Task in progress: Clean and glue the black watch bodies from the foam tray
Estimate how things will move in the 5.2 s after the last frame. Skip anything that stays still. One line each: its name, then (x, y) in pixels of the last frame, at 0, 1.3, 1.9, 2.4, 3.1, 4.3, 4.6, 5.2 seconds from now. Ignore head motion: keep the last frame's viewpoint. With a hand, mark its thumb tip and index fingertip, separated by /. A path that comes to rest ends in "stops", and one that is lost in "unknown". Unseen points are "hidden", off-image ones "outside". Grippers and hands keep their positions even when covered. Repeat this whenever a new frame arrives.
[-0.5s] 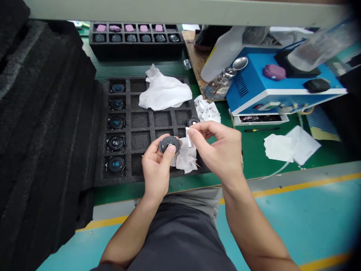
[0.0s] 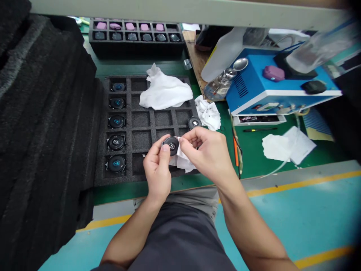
round black watch body: (171, 145) (161, 143) (158, 143) (162, 146) (174, 152) (173, 152) (173, 148) (168, 149)
small folded white wipe: (180, 148) (189, 140) (174, 162) (175, 155) (184, 145) (178, 143) (179, 143) (181, 144)
left hand: (168, 144)/(169, 137) (158, 142)/(160, 135) (153, 143)/(158, 136) (157, 145)/(161, 136) (181, 155)/(175, 142) (178, 155)/(174, 141) (178, 152)/(171, 142) (173, 152)/(164, 143)
right hand: (182, 140)/(182, 143) (194, 138)/(188, 136) (177, 155)/(173, 158) (180, 147)/(174, 143) (190, 146)/(182, 148) (184, 140)/(182, 146) (198, 145)/(198, 154) (190, 143)/(183, 145)

